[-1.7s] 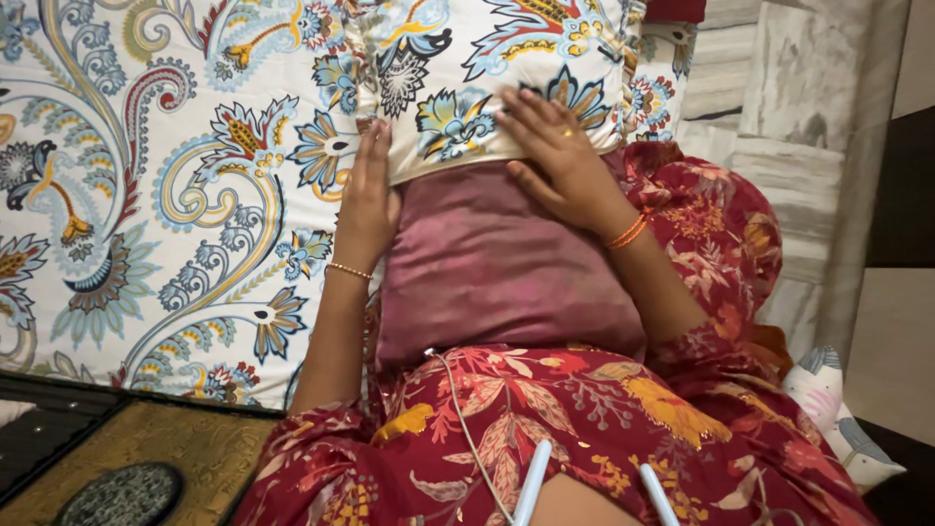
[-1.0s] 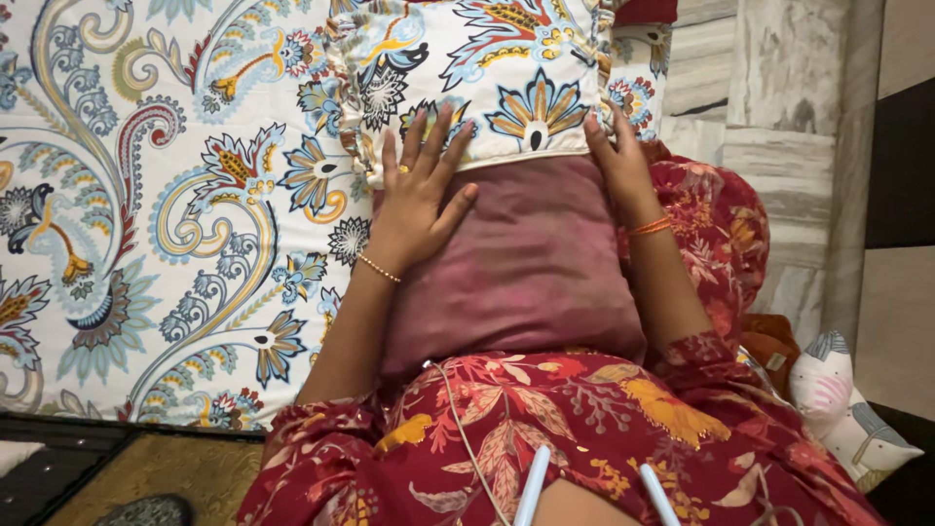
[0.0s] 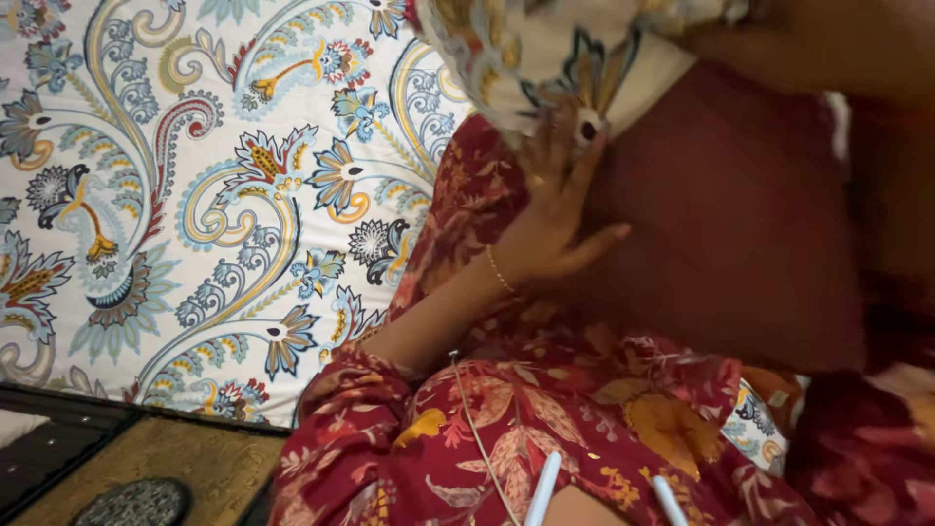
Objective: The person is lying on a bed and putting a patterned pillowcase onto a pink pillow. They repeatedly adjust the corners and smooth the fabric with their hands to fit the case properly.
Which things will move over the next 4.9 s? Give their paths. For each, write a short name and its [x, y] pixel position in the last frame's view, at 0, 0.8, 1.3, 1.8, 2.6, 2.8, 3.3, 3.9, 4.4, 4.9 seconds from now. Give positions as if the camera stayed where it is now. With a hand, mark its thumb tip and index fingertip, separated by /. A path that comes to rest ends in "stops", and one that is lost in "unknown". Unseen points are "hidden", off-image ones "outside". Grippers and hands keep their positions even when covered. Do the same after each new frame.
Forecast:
pink pillow: [701, 197] [741, 211] [779, 226] [718, 235] [746, 237] [740, 238] [726, 245] [489, 241] [500, 261] [530, 266]
patterned ruffled pillowcase: [555, 58] [559, 154] [556, 157] [573, 164] [587, 175] [578, 168] [559, 148] [463, 108] [478, 110] [473, 113]
left hand: [627, 226]/[596, 128] [508, 275]/[516, 259] [541, 252]/[544, 207] [595, 277]/[609, 244] [628, 330]/[660, 279] [607, 300]/[660, 267] [588, 250]/[603, 245] [348, 173]/[336, 142] [414, 176]/[383, 150] [461, 197]/[455, 195]
right hand: [678, 49]/[650, 27] [587, 320]/[545, 282] [613, 202]/[590, 179] [658, 204]/[644, 202] [697, 143]/[693, 139] [696, 117]/[699, 111] [673, 91]/[675, 106] [589, 102]/[589, 84] [597, 158]/[604, 166] [587, 185]/[593, 151]

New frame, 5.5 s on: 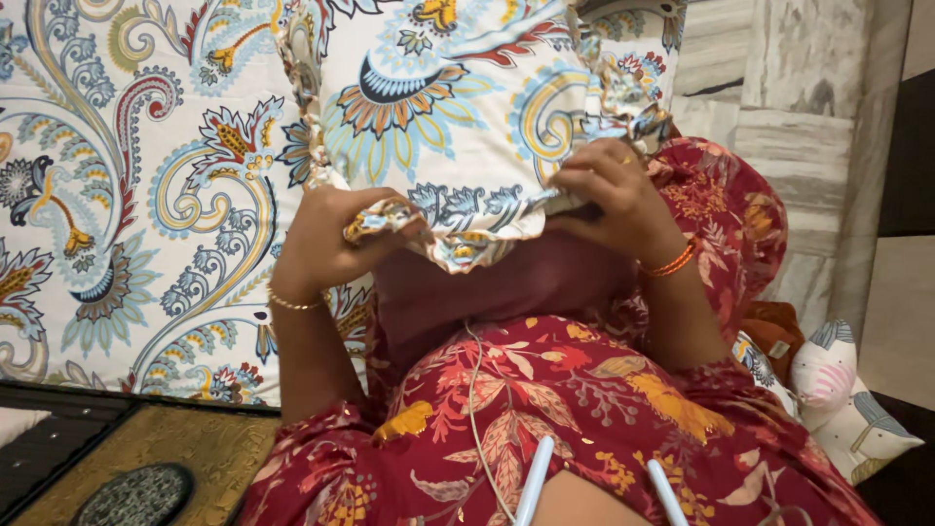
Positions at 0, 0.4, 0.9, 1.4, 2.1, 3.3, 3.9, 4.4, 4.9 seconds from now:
pink pillow: [519, 275] [543, 258] [552, 274] [546, 274] [537, 282] [498, 288] [496, 287] [504, 294] [517, 292]
patterned ruffled pillowcase: [453, 110] [460, 103] [476, 107] [472, 112] [472, 110] [464, 119] [466, 126] [474, 131] [474, 125]
left hand: [413, 233]/[414, 218] [472, 273]/[499, 209] [540, 245]/[570, 177] [541, 236]/[581, 210] [543, 251]/[580, 224] [452, 189]/[413, 108] [398, 235]/[327, 146] [367, 289]/[358, 191] [486, 174]/[459, 98]
right hand: [555, 216]/[559, 178] [627, 158]/[600, 117] [649, 218]/[616, 175] [647, 102]/[646, 94] [625, 158]/[626, 133] [512, 182]/[485, 143] [525, 166]/[505, 123] [530, 172]/[508, 127] [519, 175]/[502, 126]

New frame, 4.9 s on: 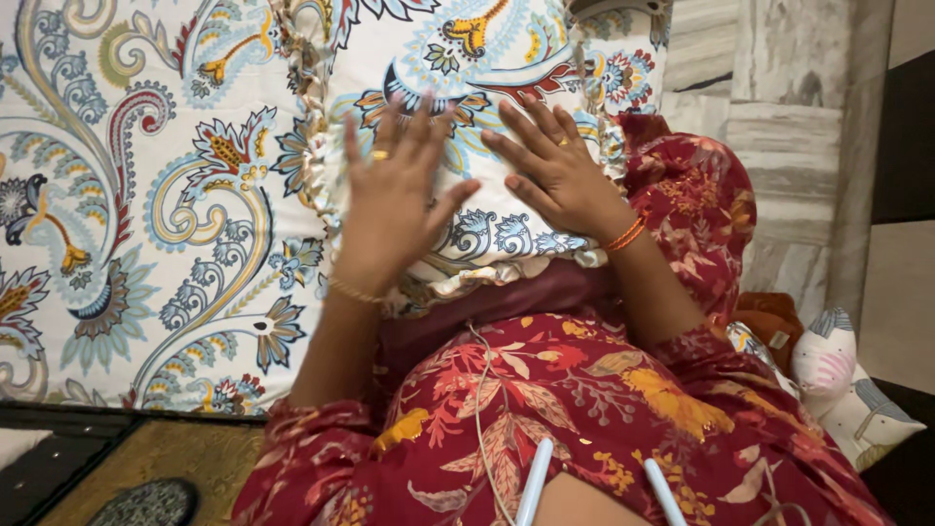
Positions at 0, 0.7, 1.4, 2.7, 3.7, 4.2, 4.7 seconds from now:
pink pillow: [511, 298] [512, 292] [502, 296] [495, 295] [491, 294] [551, 270] [575, 228]
patterned ruffled pillowcase: [460, 131] [464, 134] [455, 135] [461, 137] [463, 123] [500, 127] [626, 71]
left hand: [474, 181]/[443, 105] [502, 202]/[469, 121] [500, 202]/[470, 126] [457, 89]/[416, 27] [385, 133]/[329, 88] [385, 133]/[350, 91] [468, 93]/[484, 86]
right hand: [508, 179]/[488, 130] [549, 111]/[582, 58] [483, 95]/[480, 38] [477, 101]/[490, 33] [542, 70]/[528, 82] unknown

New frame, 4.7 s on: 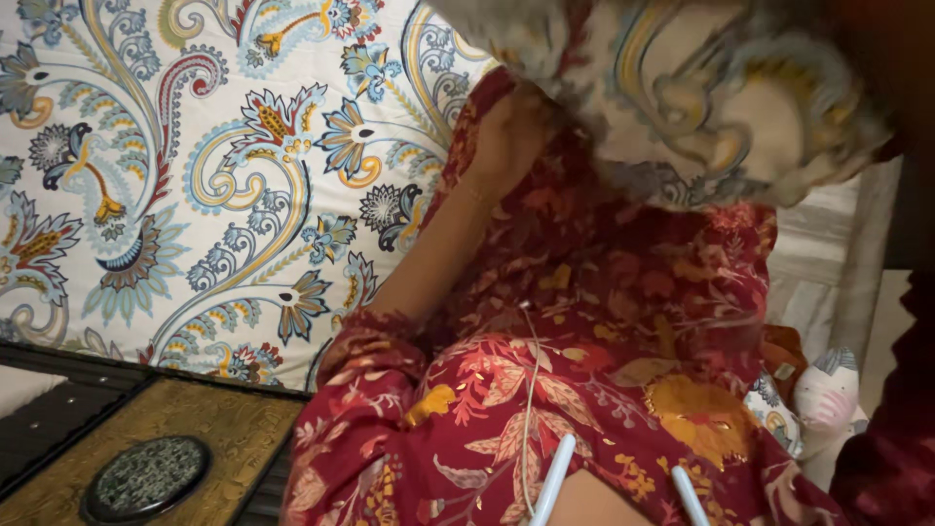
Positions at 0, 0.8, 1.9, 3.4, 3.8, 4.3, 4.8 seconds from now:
pink pillow: [613, 237] [664, 171] [631, 219] [627, 216] [621, 223] [658, 179] [632, 217]
patterned ruffled pillowcase: [687, 88] [475, 124] [467, 120] [466, 128] [475, 130] [472, 133] [460, 141]
left hand: [520, 93]/[535, 89] [338, 155]/[371, 133] [542, 170]/[545, 117] [563, 166]/[556, 98] [561, 175]/[556, 107] [526, 148]/[536, 95] [551, 176]/[543, 139]
right hand: [600, 53]/outside [527, 281]/[484, 250] [616, 123]/[606, 105] [619, 59]/[620, 46] [626, 63]/[626, 47] [551, 222]/[529, 219] [487, 147]/[465, 120]

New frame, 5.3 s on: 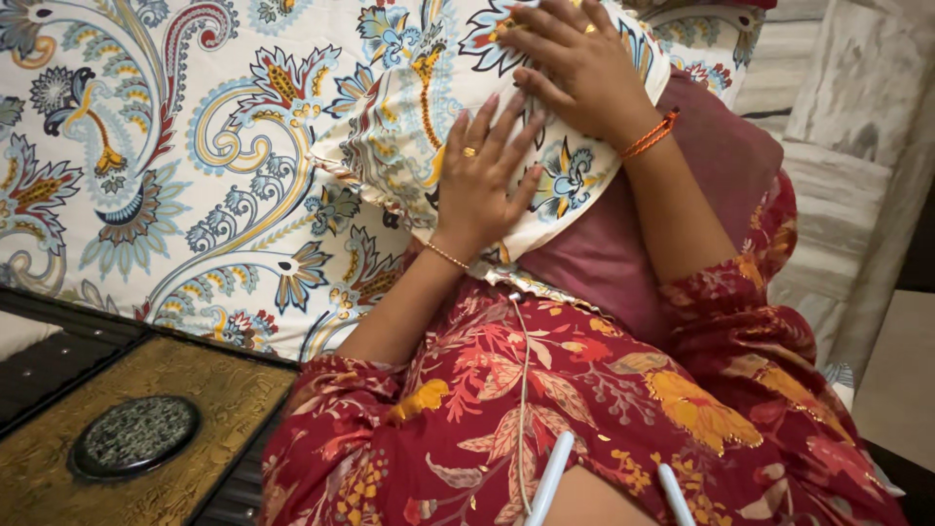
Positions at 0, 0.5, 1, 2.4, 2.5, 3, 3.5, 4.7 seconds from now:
pink pillow: [636, 212] [630, 218] [631, 227] [687, 196] [686, 197] [689, 199] [690, 193] [705, 192]
patterned ruffled pillowcase: [489, 124] [491, 123] [531, 94] [519, 106] [517, 108] [521, 108] [513, 101] [529, 90]
left hand: [539, 164]/[538, 108] [467, 152]/[442, 95] [498, 82]/[503, 33] [445, 146]/[446, 165] [454, 154]/[451, 176] [476, 200]/[464, 199] [480, 164]/[455, 141] [484, 162]/[467, 148]
right hand: [516, 73]/[503, 28] [549, 43]/outside [653, 10]/outside [503, 123]/[514, 109] [508, 119]/[520, 106] [524, 115]/[522, 104] [525, 127]/[522, 117] [538, 130]/[546, 123]

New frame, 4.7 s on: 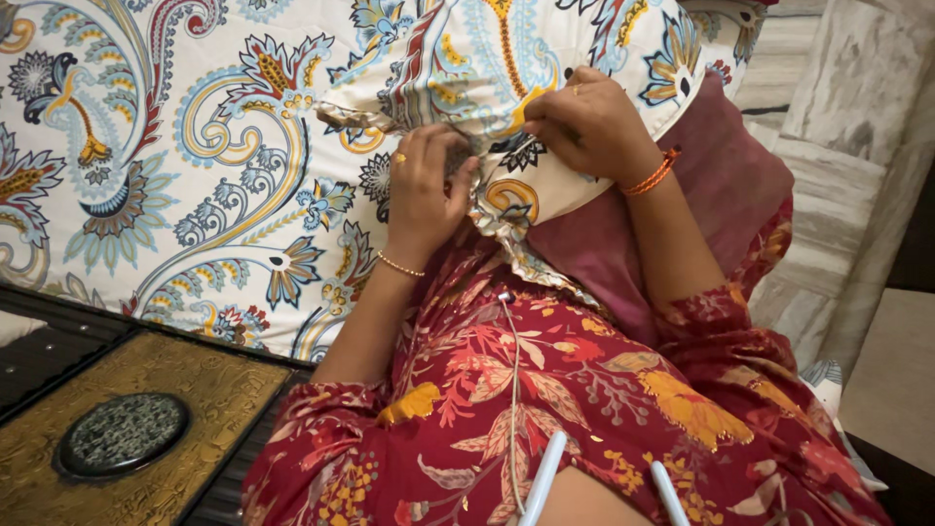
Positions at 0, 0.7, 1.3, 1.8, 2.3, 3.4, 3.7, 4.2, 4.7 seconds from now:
pink pillow: [694, 190] [659, 257] [623, 249] [623, 264] [625, 245] [622, 249] [630, 250] stops
patterned ruffled pillowcase: [519, 88] [533, 115] [528, 90] [554, 89] [534, 86] [538, 93] [538, 94] [541, 95] [547, 96]
left hand: [474, 161]/[457, 147] [517, 238]/[516, 226] [499, 174]/[480, 165] [499, 171]/[481, 157] [499, 146]/[483, 123] [494, 138]/[481, 132] [498, 156]/[486, 146] [492, 147]/[484, 135] [502, 179]/[492, 169]
right hand: [528, 128]/[536, 121] [571, 16]/[574, 10] unknown

